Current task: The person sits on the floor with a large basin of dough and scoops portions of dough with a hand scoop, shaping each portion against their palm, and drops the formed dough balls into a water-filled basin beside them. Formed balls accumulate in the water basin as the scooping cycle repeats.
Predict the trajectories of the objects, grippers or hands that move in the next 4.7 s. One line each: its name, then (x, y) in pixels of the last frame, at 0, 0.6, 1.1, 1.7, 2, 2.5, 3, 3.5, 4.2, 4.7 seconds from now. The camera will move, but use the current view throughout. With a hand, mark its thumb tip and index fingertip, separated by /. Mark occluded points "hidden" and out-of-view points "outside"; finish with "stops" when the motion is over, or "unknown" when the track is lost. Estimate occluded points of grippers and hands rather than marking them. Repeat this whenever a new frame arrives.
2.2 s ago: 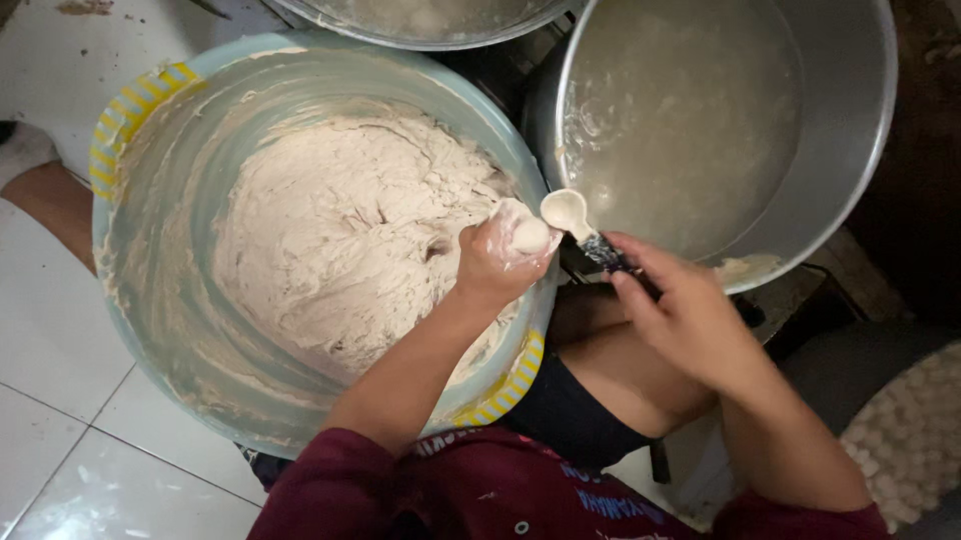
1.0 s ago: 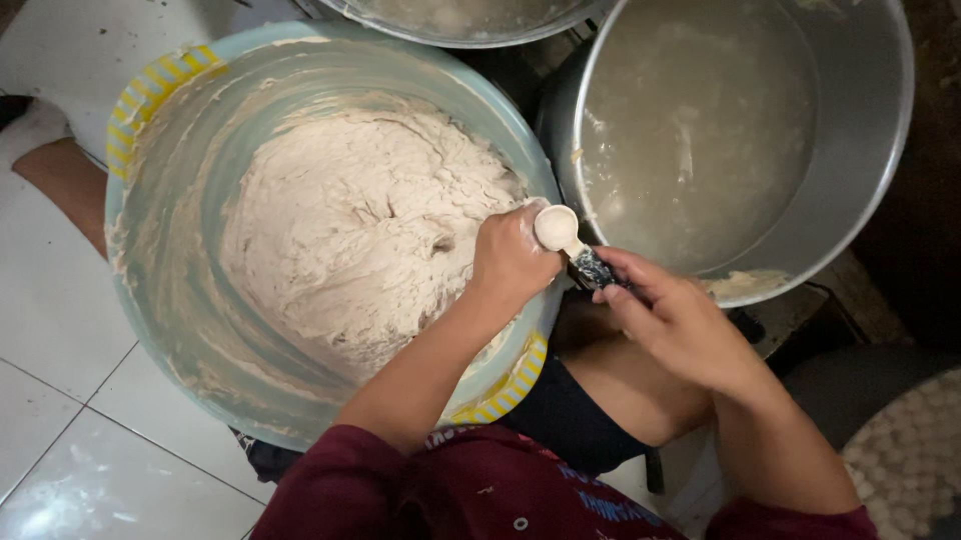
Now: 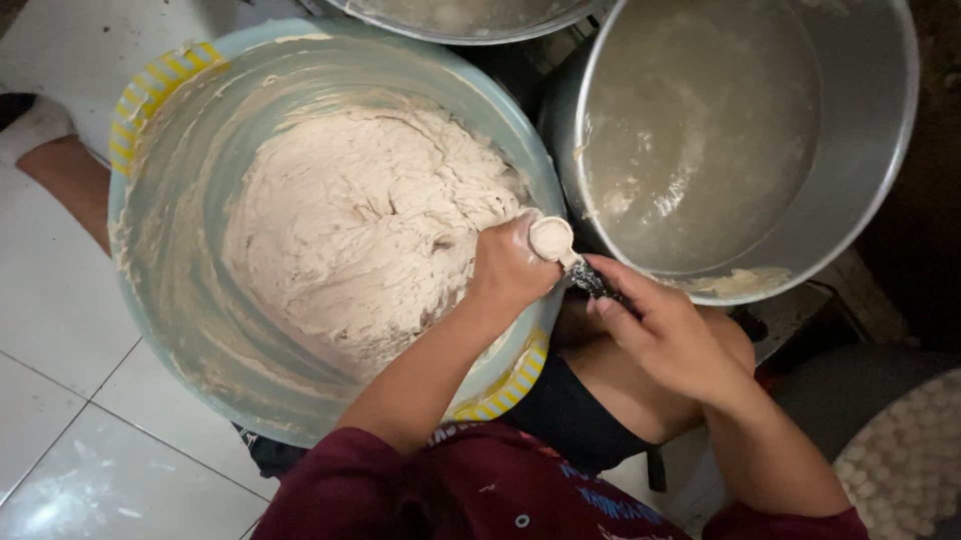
small scoop with black handle: (572, 261) (648, 164) (594, 253) (640, 187) (605, 247) (595, 239) (654, 148) (583, 258) (657, 203) (573, 266)
dough ball: hidden hidden (544, 243) (609, 169) hidden hidden hidden hidden hidden hidden
dough ball: hidden hidden hidden hidden (528, 245) (574, 208) (621, 127) hidden hidden hidden
left hand: (562, 248)/(544, 233) (533, 247)/(508, 215) (567, 242)/(546, 233) (544, 227)/(522, 240) (556, 235)/(535, 229) (537, 257)/(496, 234) (538, 238)/(517, 224) (564, 243)/(548, 226) (549, 225)/(531, 235) (558, 254)/(540, 228)
right hand: (597, 303)/(583, 255) (661, 204)/(663, 165) (628, 302)/(615, 257) (664, 229)/(662, 191) (640, 298)/(625, 251) (634, 276)/(612, 243) (670, 192)/(677, 152) (614, 299)/(604, 257) (675, 248)/(664, 225) (605, 305)/(584, 271)

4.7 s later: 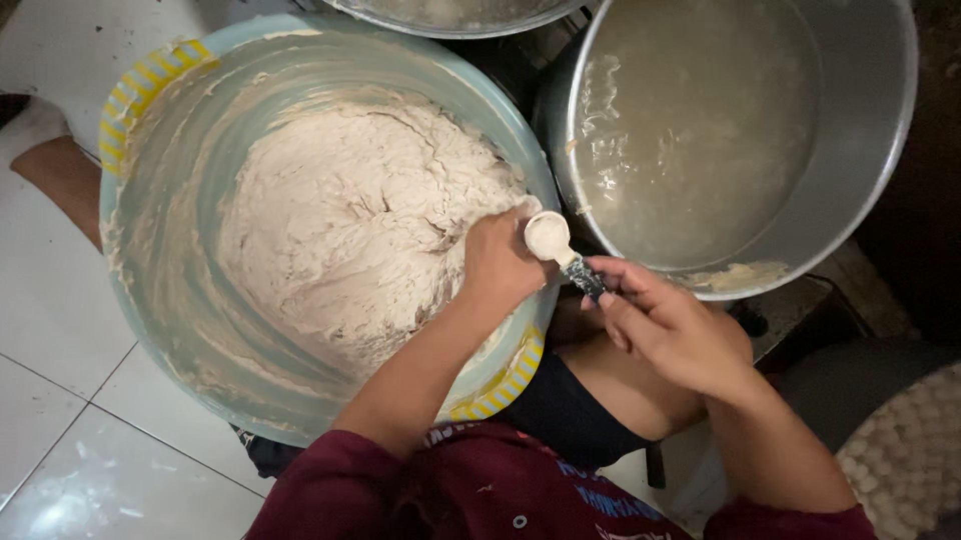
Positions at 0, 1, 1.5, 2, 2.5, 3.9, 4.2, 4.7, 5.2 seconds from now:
small scoop with black handle: (569, 261) (575, 269) (642, 181) (571, 266) (662, 120) (591, 236) (660, 186) (579, 264) (682, 205)
dough ball: hidden (551, 243) (614, 158) hidden hidden hidden hidden hidden hidden
dough ball: hidden hidden hidden (542, 244) (643, 86) hidden hidden hidden hidden
dough ball: hidden hidden hidden hidden hidden (571, 206) (614, 171) hidden hidden
dough ball: hidden hidden hidden hidden hidden hidden hidden (558, 239) (646, 183)
left hand: (555, 250)/(536, 223) (560, 250)/(550, 237) (540, 234)/(519, 245) (556, 252)/(546, 234) (522, 160)/(469, 121) (550, 231)/(526, 220) (548, 222)/(527, 233) (566, 257)/(552, 239) (542, 228)/(520, 243)
right hand: (603, 301)/(581, 267) (606, 312)/(595, 261) (664, 224)/(666, 183) (600, 304)/(589, 260) (669, 164)/(675, 117) (626, 278)/(610, 234) (676, 225)/(677, 178) (606, 309)/(592, 259) (696, 247)/(703, 201)

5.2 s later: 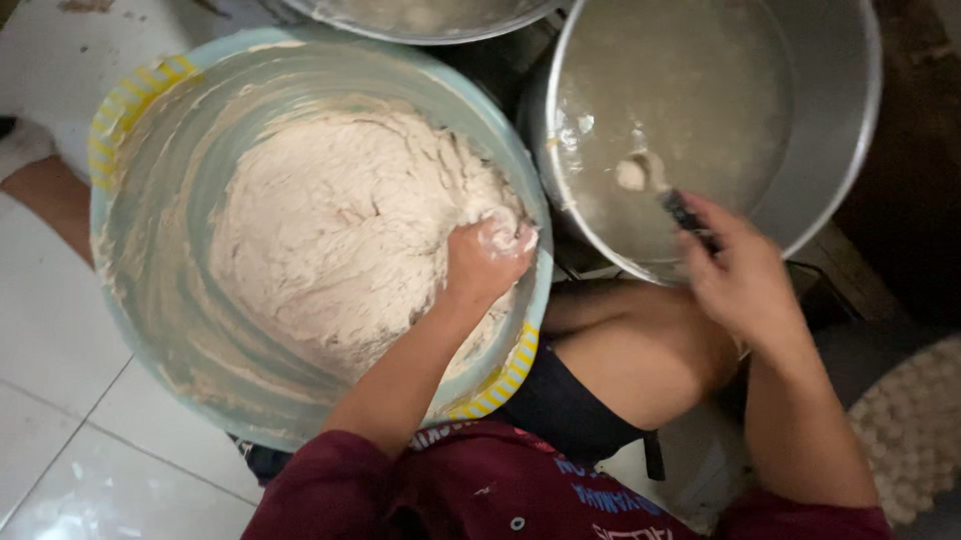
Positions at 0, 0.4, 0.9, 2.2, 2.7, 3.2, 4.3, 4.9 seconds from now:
small scoop with black handle: (667, 195) (582, 259) (649, 221) (648, 147) hidden hidden (709, 128) (644, 148)
dough ball: hidden (546, 244) (632, 187) hidden hidden hidden hidden hidden
left hand: (531, 225)/(510, 241) (562, 252)/(541, 236) (533, 242)/(506, 250) (469, 278)/(463, 271) (418, 309)/(410, 300) (362, 281)/(352, 272) (462, 264)/(434, 225) (519, 253)/(503, 228)
right hand: (683, 236)/(687, 191) (615, 307)/(609, 254) (676, 268)/(667, 223) (643, 199)/(657, 141) unknown

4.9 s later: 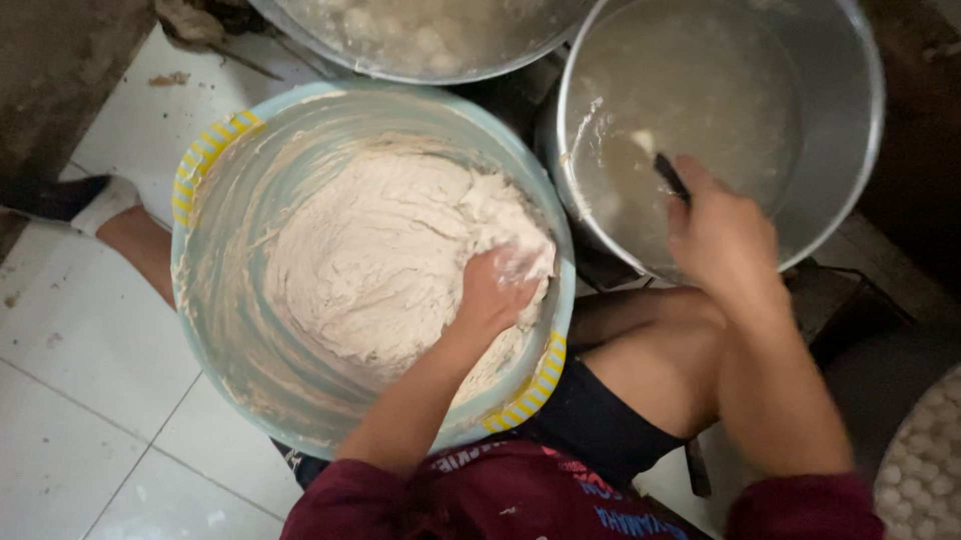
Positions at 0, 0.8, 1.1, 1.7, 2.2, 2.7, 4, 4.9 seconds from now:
small scoop with black handle: (661, 162) (607, 261) (684, 206) (600, 279) (679, 225) (595, 278) (596, 280) (577, 281)
dough ball: hidden (580, 237) (634, 202) hidden hidden hidden hidden hidden
left hand: (550, 267)/(533, 245) (557, 263)/(537, 250) (558, 245)/(534, 258) (572, 262)/(556, 246) (562, 247)/(543, 255) (577, 264)/(552, 244) (572, 266)/(561, 252) (565, 262)/(555, 244)
right hand: (673, 202)/(677, 163) (641, 299)/(621, 258) (703, 249)/(698, 207) (639, 313)/(618, 276) (692, 264)/(691, 228) (629, 308)/(604, 273) (631, 310)/(610, 276) (603, 310)/(589, 268)

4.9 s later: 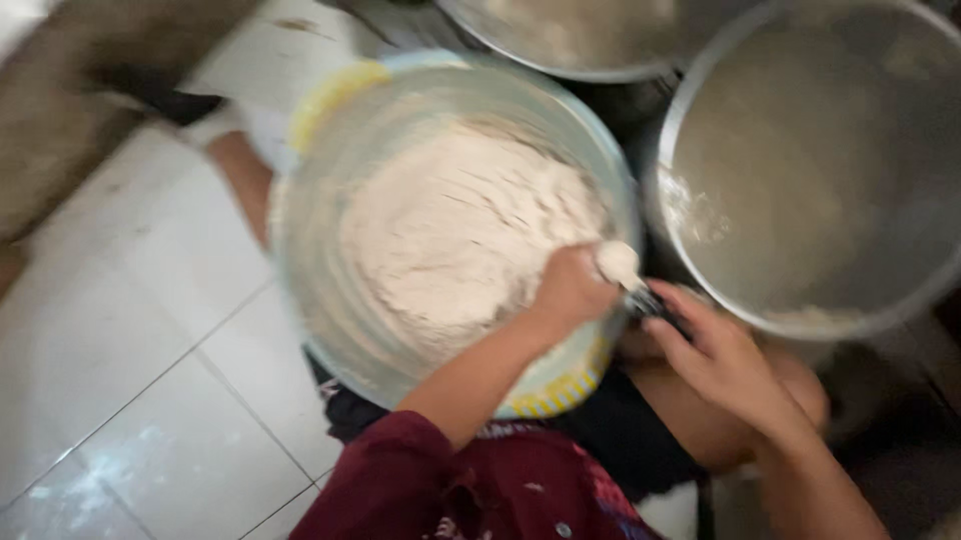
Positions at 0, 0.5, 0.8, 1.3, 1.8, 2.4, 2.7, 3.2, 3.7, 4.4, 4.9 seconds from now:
small scoop with black handle: (637, 293) (693, 243) (750, 214) (777, 204) (772, 249) (668, 289) (767, 245) (652, 298) (774, 255) (678, 278) (767, 214)
dough ball: (616, 261) (679, 210) (744, 180) hidden hidden hidden hidden hidden hidden hidden hidden
dough ball: hidden hidden hidden hidden hidden (648, 259) (722, 227) hidden hidden hidden hidden
dough ball: hidden hidden hidden hidden hidden hidden hidden hidden (593, 259) (662, 245) (731, 195)
left hand: (629, 271)/(623, 252) (419, 217)/(398, 212) (448, 307)/(447, 284) (590, 295)/(553, 257) (628, 252)/(611, 254) (625, 264)/(601, 261) (621, 257)/(600, 260) (638, 279)/(627, 270) (620, 249)/(598, 262) (611, 263)/(588, 230) (631, 258)/(611, 256)
right hand: (656, 325)/(652, 283) (707, 273)/(698, 232) (744, 239)/(739, 203) (758, 232)/(768, 210) (765, 286)/(771, 266) (691, 326)/(680, 290) (777, 285)/(787, 246) (674, 338)/(668, 292) (775, 294)/(788, 256) (705, 310)/(685, 274) (769, 250)/(784, 219)

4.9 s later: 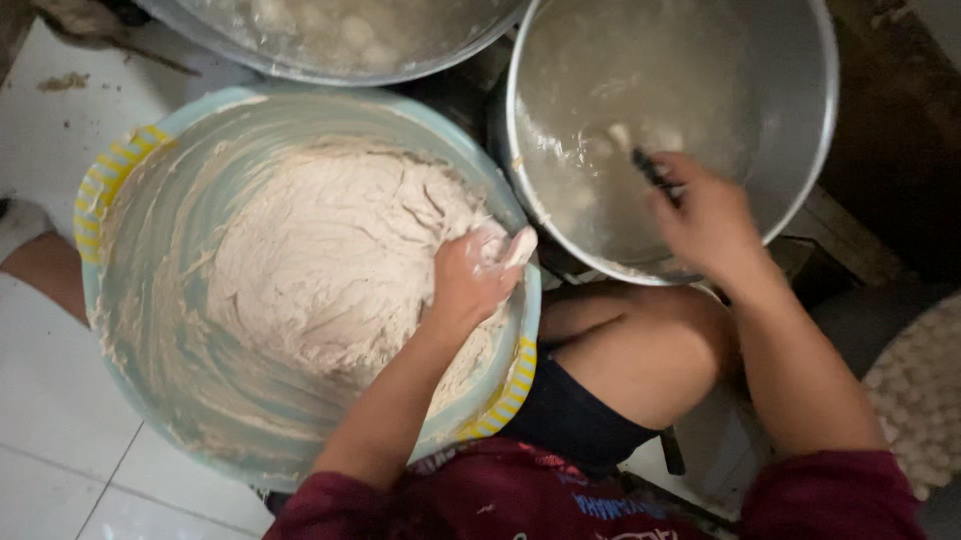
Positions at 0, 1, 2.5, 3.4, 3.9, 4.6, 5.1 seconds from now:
small scoop with black handle: (638, 158) (620, 198) (543, 276) (635, 138) (541, 264) (579, 237) (569, 259)
dough ball: hidden hidden hidden hidden hidden (500, 252) (541, 232)
left hand: (525, 243)/(506, 246) (513, 236)/(494, 250) (532, 263)/(518, 248) (525, 230)/(502, 245) (531, 247)/(517, 240) (524, 236)/(503, 242) (518, 246)/(496, 238)
right hand: (651, 194)/(656, 158) (649, 234)/(640, 187) (578, 311)/(552, 266) (649, 188)/(653, 151) (581, 294)/(559, 250) (619, 268)/(597, 232) (611, 286)/(582, 251)

